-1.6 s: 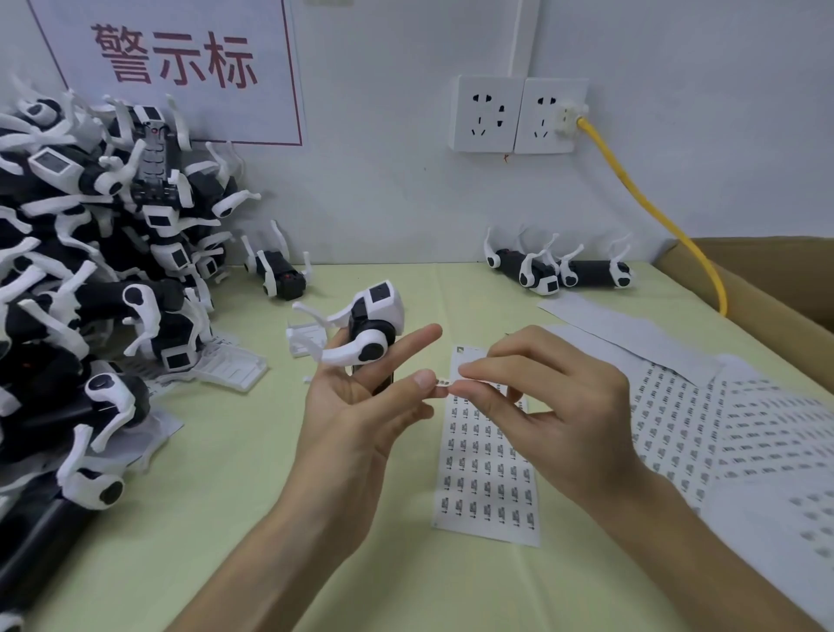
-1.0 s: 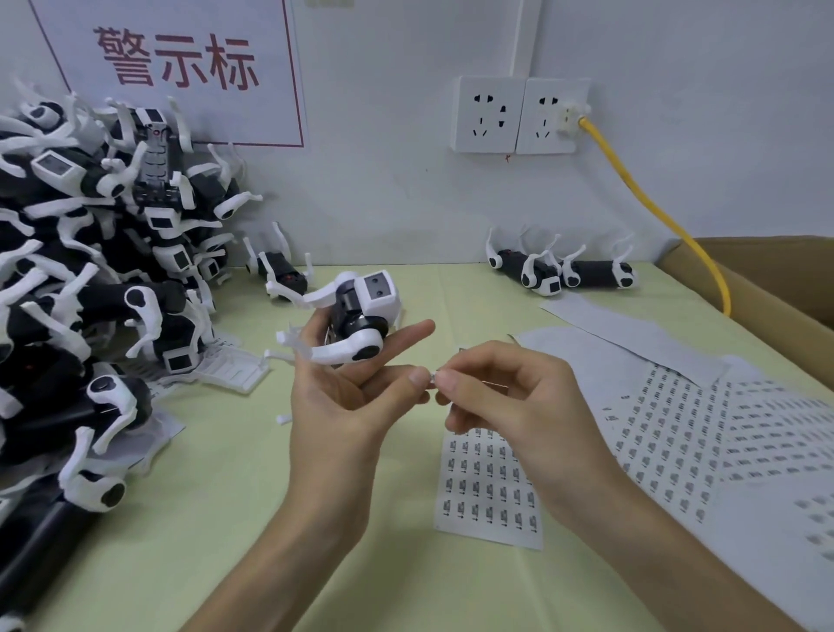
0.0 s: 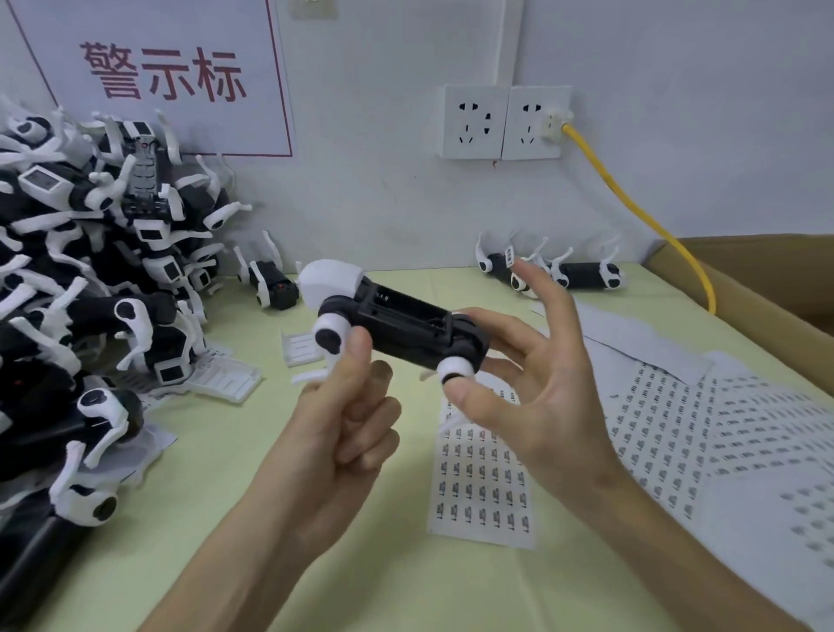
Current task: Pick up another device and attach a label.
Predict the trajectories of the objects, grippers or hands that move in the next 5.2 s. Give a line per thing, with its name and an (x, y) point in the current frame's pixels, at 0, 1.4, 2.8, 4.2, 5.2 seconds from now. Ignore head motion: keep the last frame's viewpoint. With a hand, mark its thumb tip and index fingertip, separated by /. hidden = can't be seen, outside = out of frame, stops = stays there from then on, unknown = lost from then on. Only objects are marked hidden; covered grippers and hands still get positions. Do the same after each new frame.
black and white robot dog toy: (397, 326) (377, 359) (370, 355) (381, 365) (381, 366)
small white printed label: (512, 261) (421, 371) (407, 370) (418, 376) (407, 378)
left hand: (381, 332)/(370, 362) (421, 389)/(418, 354) (399, 379)/(391, 380) (420, 390)/(416, 363) (377, 364)/(405, 368)
right hand: (449, 387)/(507, 262) (433, 377)/(430, 379) (425, 379)/(415, 371) (426, 373)/(437, 352) (430, 385)/(434, 353)

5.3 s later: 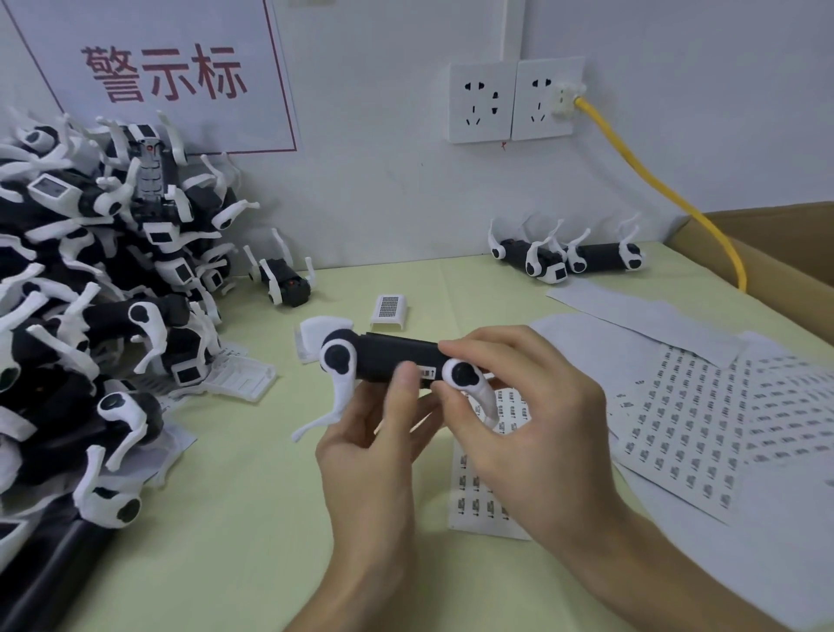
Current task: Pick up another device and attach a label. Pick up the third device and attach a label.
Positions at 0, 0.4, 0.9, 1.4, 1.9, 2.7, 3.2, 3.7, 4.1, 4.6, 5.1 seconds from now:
black and white robot dog toy: (394, 358) (376, 360) (382, 357) (374, 349) (390, 333) (386, 332) (768, 227) hidden hidden hidden hidden
black and white robot dog toy: (529, 257) (529, 257) (529, 257) (529, 257) (529, 257) (529, 257) (529, 257) (529, 257) (528, 253) (523, 261) (487, 388)
small white printed label: (426, 371) (409, 378) (409, 375) (409, 372) (424, 351) hidden hidden hidden hidden hidden hidden
left hand: (406, 367)/(421, 357) (393, 372)/(413, 357) (424, 377)/(414, 352) (401, 350)/(414, 349) (397, 364)/(410, 342) (410, 355)/(421, 354) (421, 419)/(448, 416) (430, 437)/(448, 437) (434, 434)/(447, 436) (431, 409)/(450, 404) (489, 400)/(506, 404)
right hand: (448, 378)/(448, 344) (440, 390)/(433, 351) (445, 388)/(443, 350) (434, 391)/(440, 348) (477, 340)/(437, 322) (419, 395)/(430, 340) (810, 225)/(754, 235) (771, 280)/(757, 275) (536, 282)/(547, 257) (532, 246)/(541, 221) (497, 313)/(479, 297)

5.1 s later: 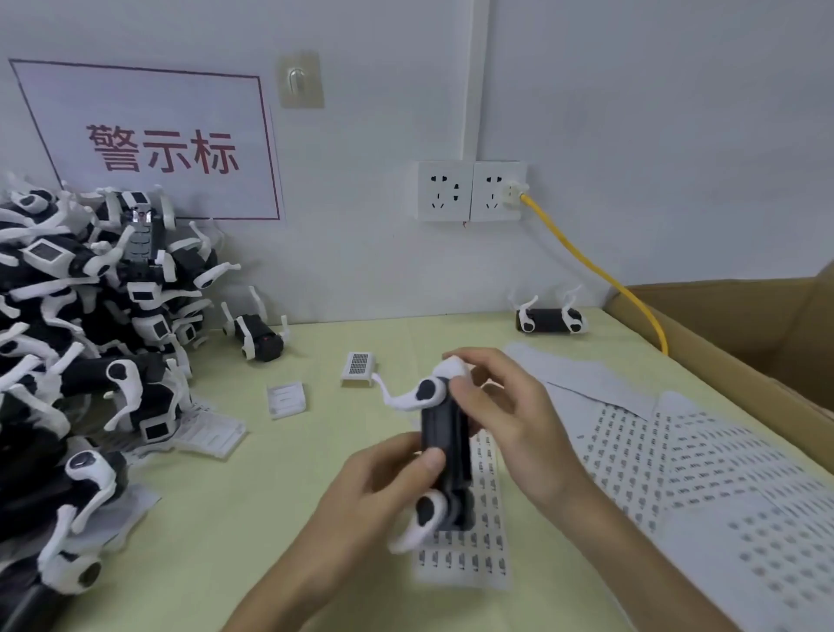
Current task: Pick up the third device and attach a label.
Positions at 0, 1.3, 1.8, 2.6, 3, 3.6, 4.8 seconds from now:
black and white robot dog toy: (444, 447) (424, 441) (395, 431) (437, 458) (406, 432) (402, 420) (361, 407)
left hand: (445, 457)/(462, 460) (416, 438)/(432, 448) (365, 409)/(428, 420) (411, 428)/(449, 465) (374, 405)/(434, 412) (378, 389)/(425, 395) (357, 400)/(397, 428)
right hand: (453, 381)/(439, 366) (415, 451)/(424, 431) (403, 460)/(407, 417) (445, 410)/(469, 453) (431, 445)/(412, 403) (419, 443)/(416, 421) (449, 405)/(443, 383)

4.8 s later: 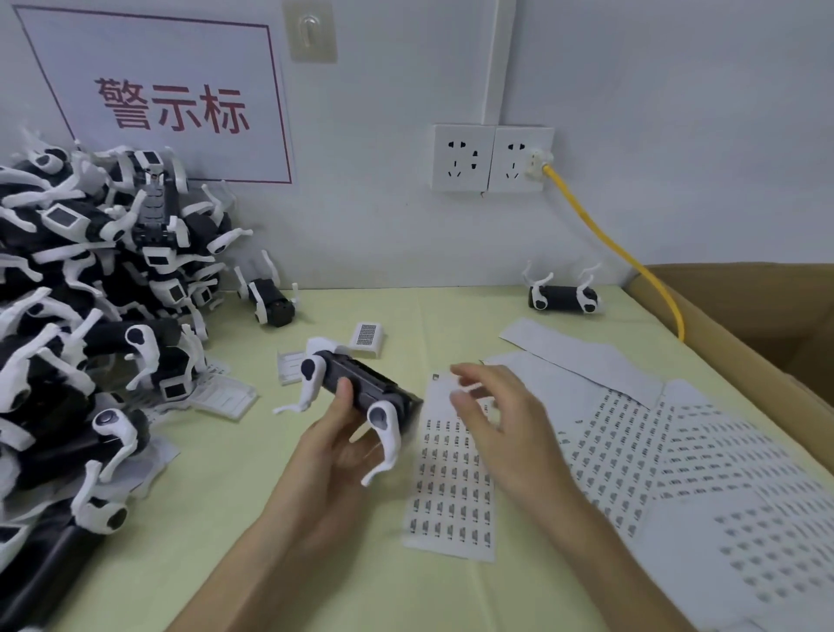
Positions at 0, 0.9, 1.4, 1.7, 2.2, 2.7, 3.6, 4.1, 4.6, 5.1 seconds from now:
black and white robot dog toy: (358, 388) (311, 368) (360, 381) (360, 383) (356, 385) (363, 391) (363, 390) (316, 378) (354, 370) (344, 370)
narrow white label sheet: (452, 466) (448, 479) (452, 434) (437, 448) (430, 456) (431, 461) (430, 462) (423, 447) stops
small white printed label: hidden hidden hidden hidden hidden hidden (428, 418) (456, 391) (445, 395) (425, 408)
left hand: (357, 378)/(394, 407) (328, 365)/(381, 375) (411, 455)/(405, 400) (417, 441)/(415, 395) (412, 433)/(388, 390) (423, 436)/(379, 383) (409, 433)/(374, 380) (372, 406)/(318, 355) (389, 424)/(419, 397) (390, 417)/(369, 461)
right hand: (448, 387)/(444, 364) (457, 441)/(415, 379) (464, 417)/(447, 378) (430, 416)/(433, 403) (426, 418)/(425, 409) (432, 422)/(430, 433) (440, 418)/(437, 424) (468, 384)/(464, 393) (459, 391)/(453, 400) (432, 407)/(428, 403)

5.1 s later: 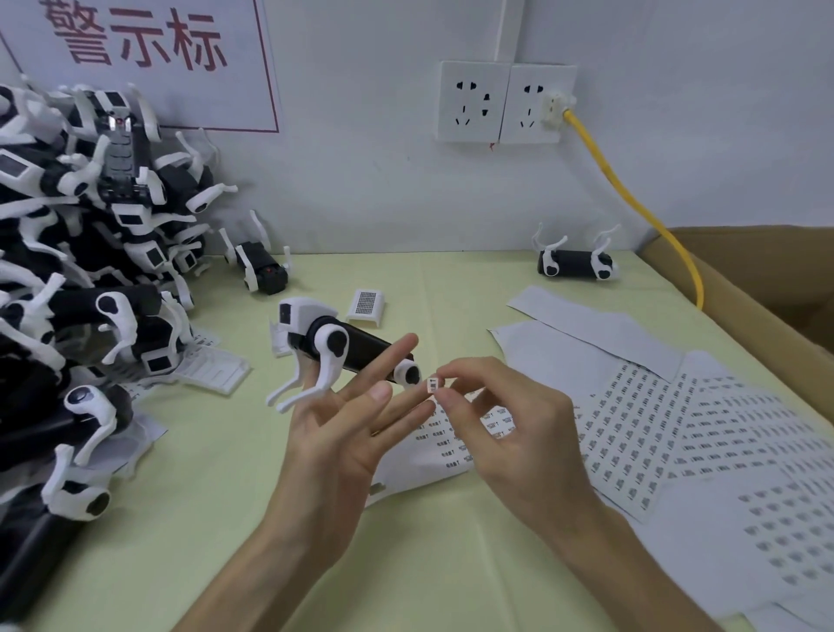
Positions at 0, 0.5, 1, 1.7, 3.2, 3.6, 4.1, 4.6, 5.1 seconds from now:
black and white robot dog toy: (345, 344) (349, 338) (334, 356) (378, 370) (382, 382) stops
small white printed label: (435, 384) (436, 390) (446, 383) (424, 391) (418, 395) (404, 408) (413, 397) stops
left hand: (397, 395)/(376, 448) (388, 397)/(413, 371) (357, 367)/(370, 370) (383, 383)/(406, 364) (401, 400)/(410, 376) (394, 399)/(405, 391) (395, 403)/(408, 387) (397, 402)/(410, 390) (402, 407)/(411, 392)
right hand: (443, 383)/(439, 378) (442, 396)/(429, 379) (456, 384)/(456, 381) (426, 393)/(477, 330) (424, 392)/(461, 349) (415, 402)/(445, 366) (423, 394)/(452, 360) stops

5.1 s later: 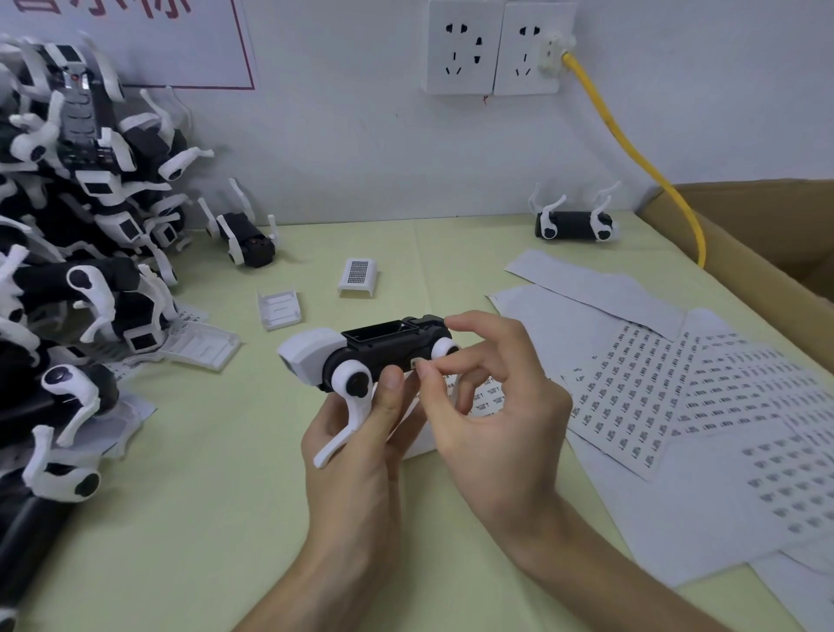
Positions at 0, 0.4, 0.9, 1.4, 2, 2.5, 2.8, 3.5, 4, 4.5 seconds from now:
black and white robot dog toy: (374, 352) (376, 353) (376, 353) (378, 352) (375, 353) (359, 353) (359, 351) (350, 354) (366, 338) (350, 340)
small white printed label: (414, 365) (416, 366) (415, 367) (418, 368) (414, 364) (393, 366) (381, 367) (389, 362) (395, 357) (451, 326)
left hand: (400, 373)/(408, 358) (405, 375)/(413, 356) (402, 376)/(413, 363) (402, 376)/(410, 360) (390, 371)/(403, 357) (380, 361)/(395, 346) (389, 359)/(397, 354) (374, 354)/(387, 350) (371, 351)/(395, 344) (369, 349)/(383, 342)
right hand: (428, 359)/(449, 326) (427, 361)/(450, 328) (424, 362)/(446, 327) (428, 367)/(448, 331) (422, 362)/(443, 334) (422, 376)/(414, 333) (423, 380)/(415, 336) (415, 385)/(410, 336) (423, 372)/(424, 327) (402, 381)/(414, 336)

